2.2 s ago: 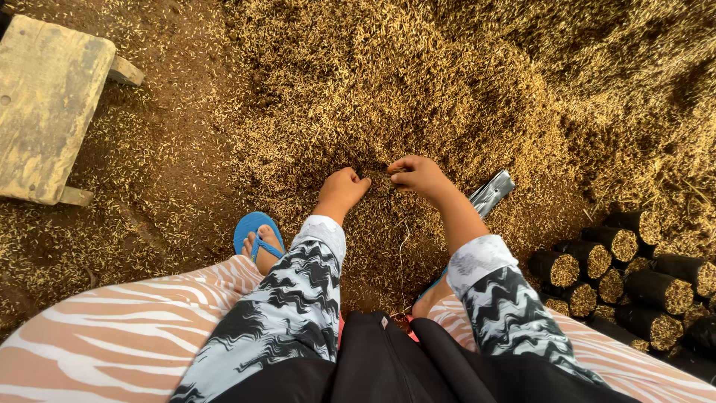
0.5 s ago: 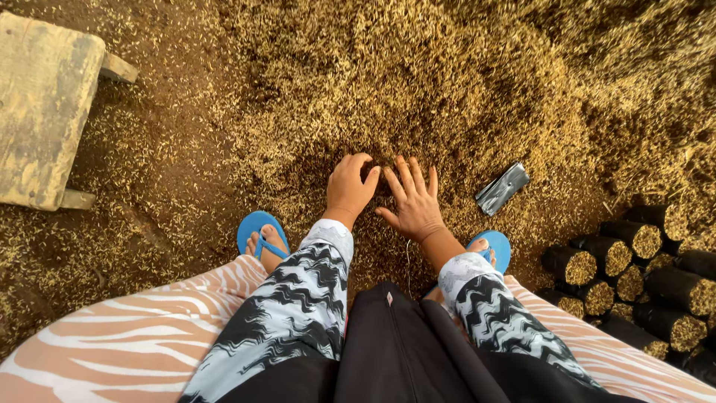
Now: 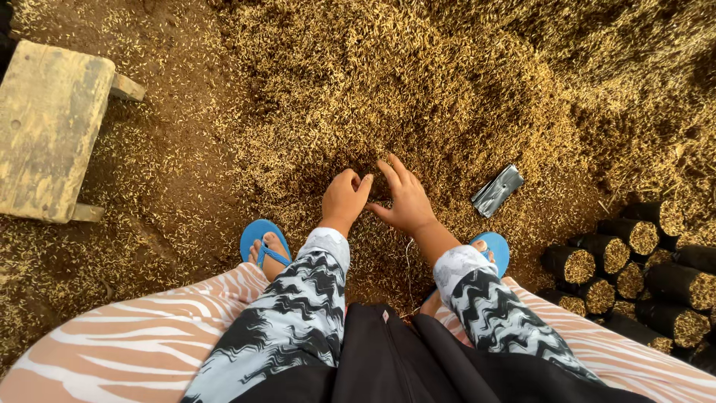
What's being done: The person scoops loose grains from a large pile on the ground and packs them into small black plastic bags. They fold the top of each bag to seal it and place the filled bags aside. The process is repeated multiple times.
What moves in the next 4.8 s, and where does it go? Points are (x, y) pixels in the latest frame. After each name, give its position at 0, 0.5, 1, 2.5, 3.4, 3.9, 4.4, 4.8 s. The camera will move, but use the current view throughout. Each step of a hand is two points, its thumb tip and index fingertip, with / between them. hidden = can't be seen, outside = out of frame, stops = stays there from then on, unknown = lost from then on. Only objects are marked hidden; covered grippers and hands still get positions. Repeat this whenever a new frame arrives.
black plastic bag filled with grain: (377, 185) (426, 147) outside (626, 264) (600, 279) stops
stack of flat black plastic bags: (498, 190) (498, 190) (498, 190) (498, 190) (498, 190) (524, 202) (542, 190) (568, 202)
left hand: (369, 180)/(356, 191) (397, 142)/(387, 146) (624, 199)/(606, 201) (570, 240)/(559, 240) (534, 230)/(524, 233) (497, 228)/(487, 229) (504, 194)/(493, 197) (515, 201)/(501, 179)
right hand: (370, 208)/(381, 162) (400, 168)/(407, 121) (660, 199)/(698, 134) (534, 261)/(543, 247) (580, 231)/(608, 230) (500, 207)/(515, 212) (509, 204)/(509, 206) (546, 192)/(546, 193)

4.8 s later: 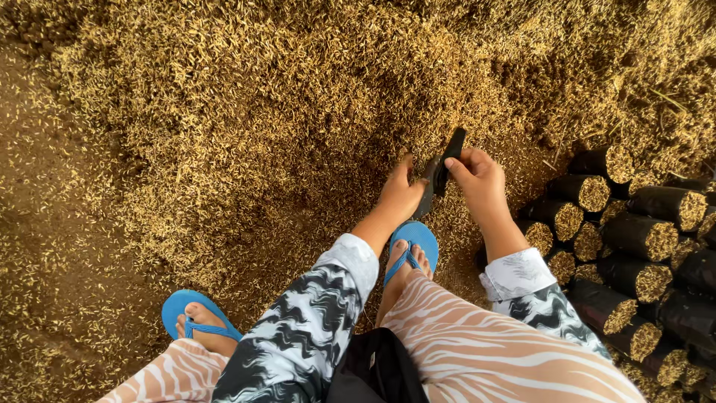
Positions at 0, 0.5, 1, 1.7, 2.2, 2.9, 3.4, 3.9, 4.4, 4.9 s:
small black plastic bag: (452, 154) (443, 159) (439, 168) (471, 156) (430, 166) (358, 165) (355, 172) (357, 172) (366, 175) (340, 168)
flat glossy black plastic bag: hidden hidden (435, 192) (452, 195) stops
left hand: (426, 175)/(410, 153) (431, 165)/(429, 161) (426, 163)/(427, 167) (452, 188)/(442, 176) (423, 155)/(419, 160) (337, 165)/(326, 172) (332, 182)/(326, 184) (346, 193)/(342, 181) (339, 179)/(335, 163) (311, 175)/(309, 179)
right hand: (447, 161)/(450, 160) (425, 177)/(433, 177) (444, 173)/(452, 175) (476, 151)/(487, 154) (437, 168)/(439, 161) (379, 170)/(383, 159) (374, 167)/(371, 153) (373, 164)/(365, 151) (382, 172)/(373, 159) (372, 153)/(377, 150)

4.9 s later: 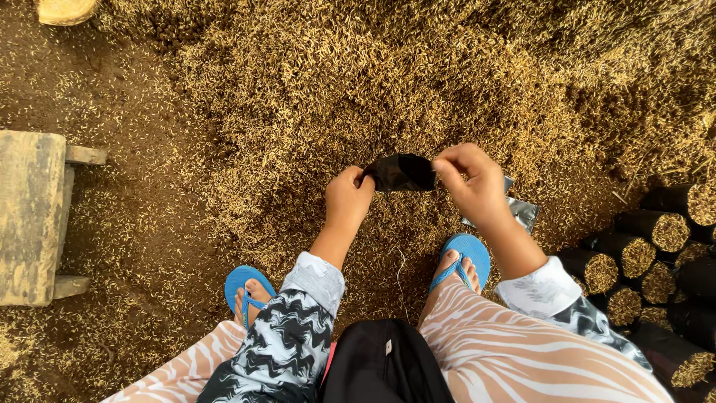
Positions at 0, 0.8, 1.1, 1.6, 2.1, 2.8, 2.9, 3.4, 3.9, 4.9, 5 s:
small black plastic bag: (401, 174) (419, 183) (413, 175) (394, 185) (387, 185) (333, 179) (334, 182) (332, 180) (330, 183) (353, 206) (362, 208)
left hand: (370, 177)/(366, 180) (388, 192)/(394, 173) (377, 162)/(377, 165) (373, 168)/(366, 177) (395, 196)/(371, 171) (320, 161)/(317, 157) (322, 163)/(319, 155) (318, 163)/(316, 157) (316, 165)/(315, 160) (336, 193)/(337, 179) (345, 195)/(348, 186)
right hand: (437, 163)/(440, 161) (441, 160)/(423, 167) (403, 199)/(405, 195) (397, 218)/(393, 196) (407, 168)/(376, 177) (429, 251)/(406, 247) (420, 220)/(391, 205) (392, 267)/(398, 262) (393, 212)/(370, 204) (421, 152)/(406, 143) (431, 140)/(420, 131)

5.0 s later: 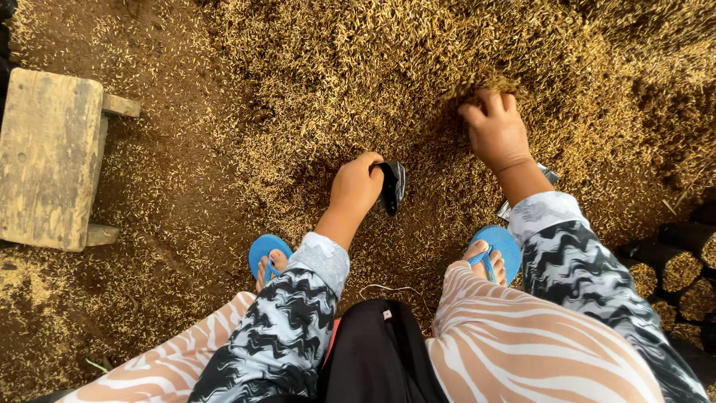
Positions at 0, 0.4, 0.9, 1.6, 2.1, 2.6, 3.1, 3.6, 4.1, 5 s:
small black plastic bag: (392, 186) (407, 185) (403, 182) (407, 183) (406, 187) (410, 185) (397, 191) (409, 180) (412, 178) (405, 182)
left hand: (376, 171)/(380, 161) (402, 165)/(397, 159) (392, 167)/(392, 160) (393, 171)/(391, 167) (394, 170)/(392, 171) (396, 164)/(396, 161) (383, 191)/(375, 169) (399, 165)/(395, 167) (402, 162)/(400, 170) (393, 171)/(384, 171)
right hand: (472, 121)/(462, 110) (444, 144)/(441, 134) (420, 170)/(417, 159) (439, 155)/(445, 144) (455, 162)/(450, 145) (414, 181)/(410, 165) (415, 189)/(417, 178) (416, 207)/(407, 175) (414, 208)/(414, 192) (420, 188)/(427, 175)

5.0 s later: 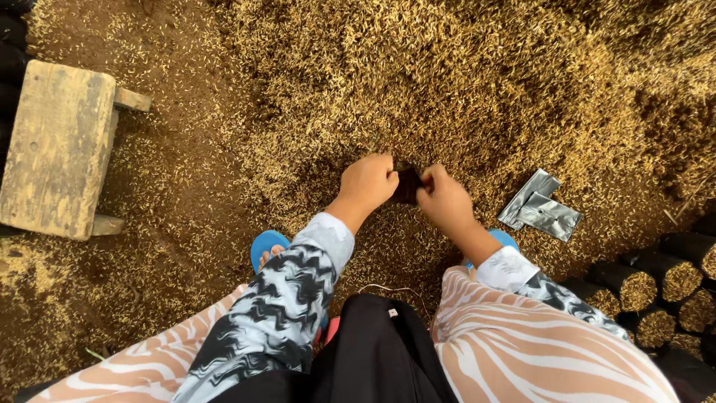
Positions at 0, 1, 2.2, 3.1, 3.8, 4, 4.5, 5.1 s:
left hand: (395, 174)/(387, 173) (398, 179)/(394, 179) (392, 193)/(371, 188) (393, 190)/(383, 196) (389, 191)/(374, 195) (393, 185)/(384, 173) (391, 176)/(385, 174) (398, 177)/(393, 180)
right hand: (421, 191)/(428, 179) (406, 219)/(412, 195) (439, 183)/(433, 167) (419, 177)/(427, 163) (518, 125)/(535, 95) (503, 126)/(516, 113) (413, 182)/(407, 168) (415, 221)/(401, 188)

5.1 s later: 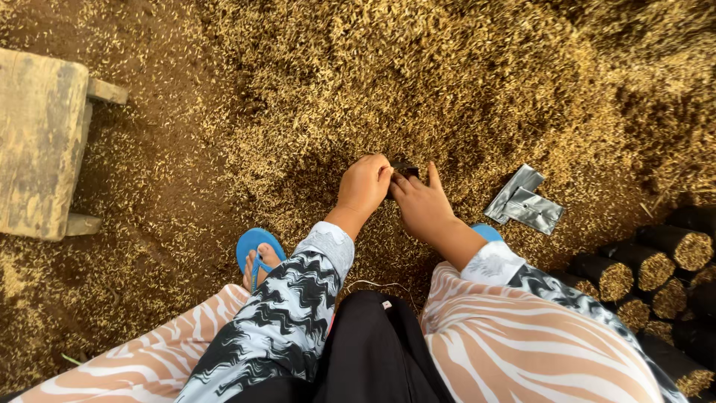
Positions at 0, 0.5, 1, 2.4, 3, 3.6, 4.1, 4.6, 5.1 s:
small black plastic bag: (402, 180) (404, 170) (398, 171) (393, 165) (398, 162) (406, 169) stops
left hand: (390, 169)/(384, 171) (414, 192)/(402, 181) (383, 168)/(376, 173) (387, 182)/(381, 187) (394, 180)/(387, 193) (395, 162)/(382, 164) (395, 165)/(384, 165) (393, 162)/(389, 164) (400, 163)/(385, 169)
right hand: (406, 213)/(392, 180) (442, 175)/(453, 145) (438, 157)/(436, 148) (415, 204)/(396, 180) (471, 101)/(458, 79) (437, 134)/(428, 117) (411, 161)/(407, 150) (404, 216)/(401, 169) (418, 173)/(430, 183)

